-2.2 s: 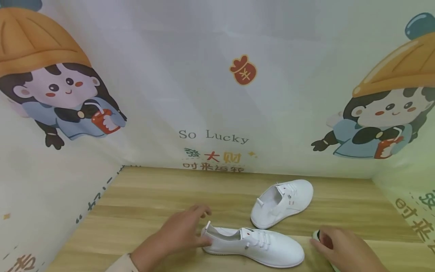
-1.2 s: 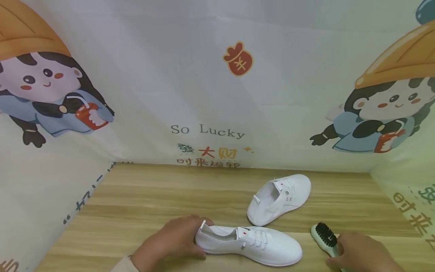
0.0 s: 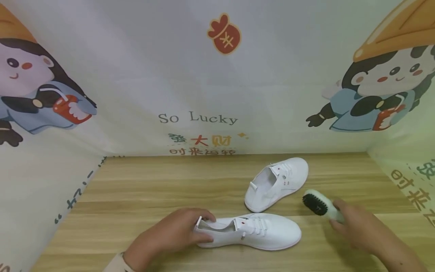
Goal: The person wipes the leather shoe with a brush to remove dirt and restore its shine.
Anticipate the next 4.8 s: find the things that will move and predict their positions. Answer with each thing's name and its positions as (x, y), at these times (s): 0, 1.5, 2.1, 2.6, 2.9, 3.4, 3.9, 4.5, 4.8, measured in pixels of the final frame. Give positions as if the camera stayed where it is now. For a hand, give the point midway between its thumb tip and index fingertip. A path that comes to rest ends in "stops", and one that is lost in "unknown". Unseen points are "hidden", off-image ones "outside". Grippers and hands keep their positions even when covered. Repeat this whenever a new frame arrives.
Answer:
white leather shoe: (247, 230) (245, 212) (241, 211) stops
light green shoe brush: (330, 210) (258, 229) (259, 222) (257, 218) (257, 217) (259, 221) (251, 228) (257, 224) (266, 220)
left hand: (210, 224) (209, 207) (202, 204) (205, 206) (211, 212) (210, 215) stops
right hand: (315, 209) (252, 221) (252, 217) (251, 213) (250, 212) (251, 215) (248, 222) (253, 218) (263, 215)

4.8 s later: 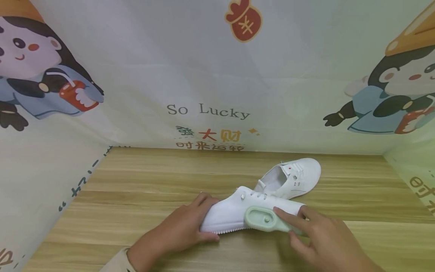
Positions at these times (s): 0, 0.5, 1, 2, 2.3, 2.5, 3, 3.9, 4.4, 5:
light green shoe brush: (276, 222) (270, 224) (268, 224) (264, 224) (278, 217) (287, 215) (304, 214) (250, 220) (256, 220) (287, 219)
right hand: (272, 217) (266, 219) (265, 218) (260, 218) (274, 213) (284, 211) (298, 209) (246, 214) (251, 214) (283, 214)

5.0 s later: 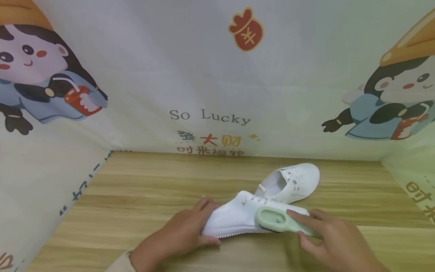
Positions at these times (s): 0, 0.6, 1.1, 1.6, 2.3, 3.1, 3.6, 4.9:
light green shoe brush: (287, 223) (276, 228) (289, 222) (303, 217) (274, 231) (249, 239) (258, 234) (260, 224)
right hand: (284, 218) (272, 222) (285, 217) (297, 210) (269, 226) (244, 230) (253, 227) (255, 217)

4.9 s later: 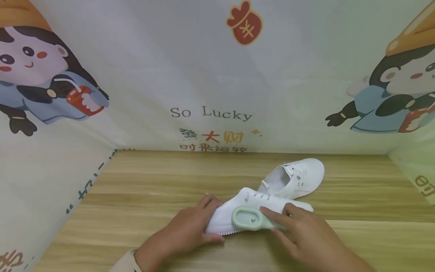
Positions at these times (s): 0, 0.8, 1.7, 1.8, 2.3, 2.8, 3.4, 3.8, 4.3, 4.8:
light green shoe brush: (263, 221) (260, 219) (289, 221) (283, 222) (255, 223) (262, 221) (295, 217) (277, 220) (249, 223) (253, 222)
right hand: (258, 214) (254, 211) (283, 215) (277, 215) (250, 217) (257, 215) (287, 213) (272, 215) (243, 217) (247, 216)

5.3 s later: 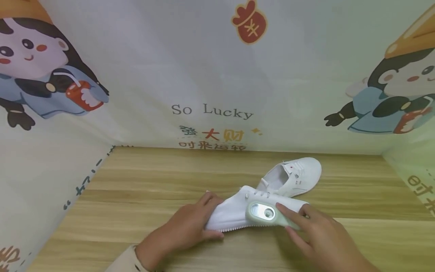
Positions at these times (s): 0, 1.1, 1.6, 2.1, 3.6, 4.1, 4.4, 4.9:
white leather shoe: (253, 207) (256, 205) (256, 204) (253, 208) (250, 217) (254, 228) stops
light green shoe brush: (277, 218) (248, 220) (259, 217) (287, 212) (284, 222) (298, 238) (303, 242) (313, 233)
left hand: (220, 213) (221, 214) (221, 212) (220, 213) (215, 219) (214, 227) (214, 229) (211, 220)
right hand: (271, 212) (242, 216) (253, 212) (280, 209) (281, 217) (291, 232) (294, 234) (302, 227)

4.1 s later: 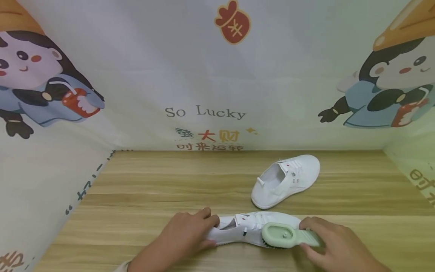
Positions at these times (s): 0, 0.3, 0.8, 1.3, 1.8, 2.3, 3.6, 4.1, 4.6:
light green shoe brush: (296, 237) (301, 241) (310, 232) (313, 224) (308, 230) (312, 222) (309, 224) (304, 230) (304, 224)
right hand: (288, 231) (291, 233) (300, 226) (300, 219) (296, 224) (298, 216) (294, 219) (290, 224) (291, 217)

